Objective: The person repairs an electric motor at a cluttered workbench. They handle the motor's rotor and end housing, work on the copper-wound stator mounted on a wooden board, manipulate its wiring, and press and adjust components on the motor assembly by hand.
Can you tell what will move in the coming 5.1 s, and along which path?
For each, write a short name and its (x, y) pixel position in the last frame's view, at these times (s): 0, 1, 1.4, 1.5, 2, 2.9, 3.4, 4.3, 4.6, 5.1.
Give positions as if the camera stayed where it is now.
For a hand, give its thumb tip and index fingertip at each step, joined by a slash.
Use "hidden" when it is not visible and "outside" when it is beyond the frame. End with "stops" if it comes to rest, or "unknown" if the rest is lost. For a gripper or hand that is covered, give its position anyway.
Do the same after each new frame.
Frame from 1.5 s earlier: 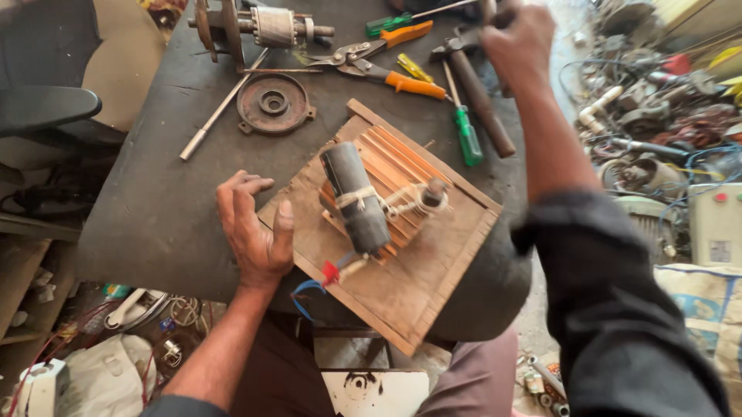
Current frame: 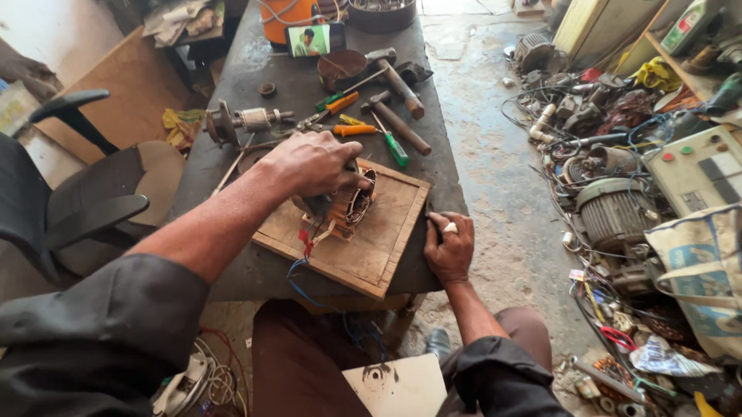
orange motor stator with capacitor on wooden base: (342, 211) (336, 228) (345, 218) (346, 217) (347, 216) (351, 208) (347, 203) (351, 208) (351, 207) (340, 204)
thin dark metal file: (430, 212) (398, 203) (399, 161) (408, 160) (318, 305) (383, 264) (347, 225) hidden hidden hidden
left hand: (368, 183)/(347, 161) (367, 178)/(334, 169) (375, 152)/(341, 149) (375, 155)/(347, 142) (378, 162)/(350, 163) (359, 139)/(333, 136) (354, 143)/(330, 147) (358, 146)/(340, 151) (355, 142)/(328, 138) (343, 147)/(322, 148)
right hand: (431, 223)/(432, 215) (408, 204)/(411, 200) (413, 161)/(413, 159) (425, 166)/(424, 165) (337, 309)/(337, 303) (389, 267)/(393, 261) (351, 245)/(342, 225) (338, 264)/(356, 241) (332, 272)/(347, 251) (322, 273)/(335, 251)

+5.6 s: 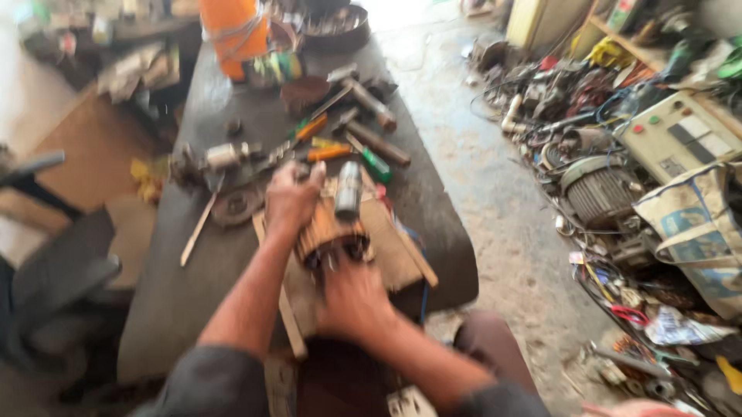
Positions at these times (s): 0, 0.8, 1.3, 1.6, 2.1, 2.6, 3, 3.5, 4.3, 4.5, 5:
right hand: (325, 310)/(332, 269) (337, 293)/(347, 262) (325, 297)/(340, 262) (326, 301)/(345, 271) (331, 301)/(341, 269) (333, 304)/(344, 274) (334, 307)/(338, 272) (335, 287)/(341, 266) (344, 290)/(345, 265) (348, 287)/(349, 258) (345, 287)/(346, 269)

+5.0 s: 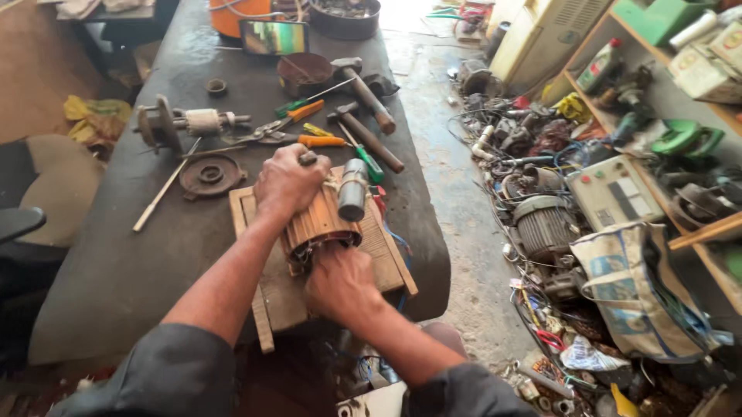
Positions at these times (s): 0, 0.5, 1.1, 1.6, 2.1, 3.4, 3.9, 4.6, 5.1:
left hand: (324, 159)/(306, 155) (323, 159)/(298, 146) (317, 159)/(295, 150) (313, 158)/(291, 152) (314, 160)/(291, 152) (324, 157)/(302, 148) stops
right hand: (318, 282)/(321, 263) (306, 286)/(319, 256) (296, 289)/(313, 258) (291, 290)/(305, 275) (300, 288)/(307, 272) (299, 291)/(317, 268) (305, 292)/(322, 257) (307, 292)/(321, 264) (303, 290)/(322, 270)

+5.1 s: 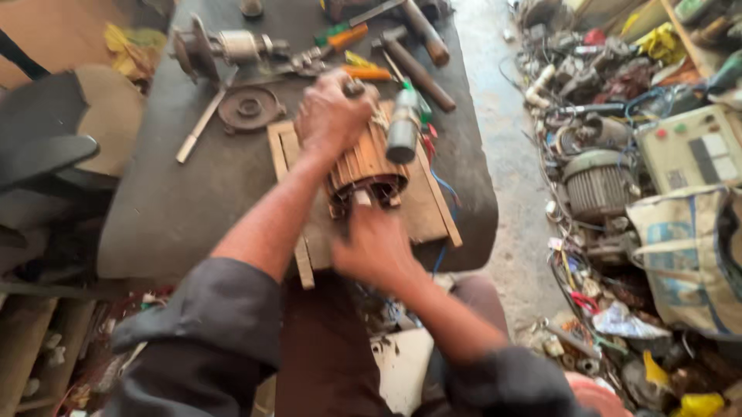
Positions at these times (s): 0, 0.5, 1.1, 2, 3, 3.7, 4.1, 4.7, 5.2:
orange motor stator with capacitor on wooden base: (365, 166) (371, 164) (376, 162) (361, 159) (357, 145) (350, 166) (352, 160) (359, 166) (357, 165)
thin dark metal file: hidden hidden hidden (436, 218) (521, 234) (403, 217) (350, 199) hidden hidden
left hand: (376, 89)/(349, 74) (379, 90)/(357, 77) (385, 90)/(364, 78) (368, 78)/(344, 71) (368, 56)/(360, 58) (364, 89)/(345, 83) (365, 84)/(342, 75) (370, 87)/(349, 79) (365, 86)/(348, 79)
right hand: (343, 232)/(362, 213) (358, 236)/(374, 203) (354, 234)/(376, 206) (449, 235)/(448, 215) (532, 228)/(523, 220) (419, 224)/(423, 211) (345, 206)/(354, 187) (343, 239)/(360, 185) (343, 237)/(351, 182)

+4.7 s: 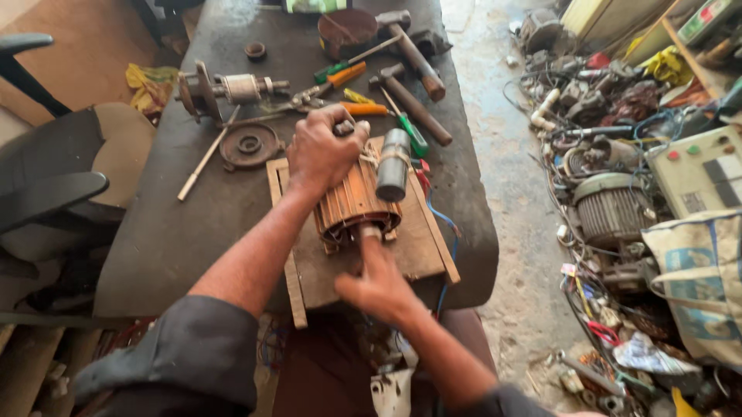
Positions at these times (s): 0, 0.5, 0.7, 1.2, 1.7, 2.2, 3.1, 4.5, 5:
right hand: (340, 273)/(359, 217) (340, 271)/(349, 215) (338, 263)/(342, 207) (347, 267)/(346, 211) (349, 268)/(350, 209) (343, 266)/(349, 209) (330, 265)/(347, 221) (336, 273)/(354, 260) (332, 274)/(352, 258)

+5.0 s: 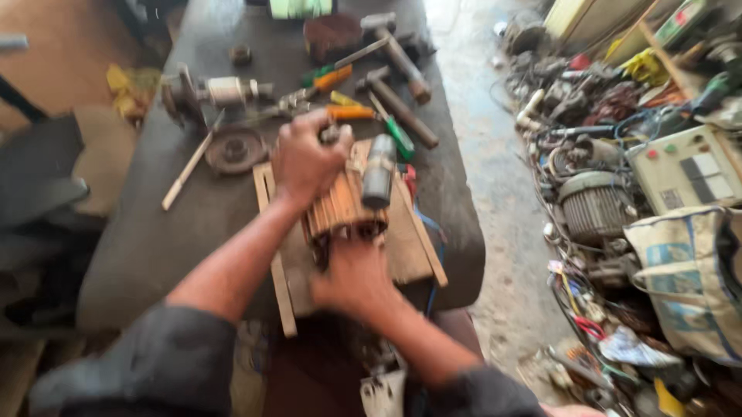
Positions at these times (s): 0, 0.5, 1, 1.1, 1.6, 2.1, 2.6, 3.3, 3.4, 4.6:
right hand: (321, 281)/(341, 263) (320, 277)/(342, 219) (322, 283)/(346, 222) (323, 281)/(343, 235) (327, 282)/(348, 236) (328, 282)/(347, 243) (329, 289)/(350, 260) (314, 274)/(334, 242) (315, 274)/(335, 238) (331, 278)/(348, 239)

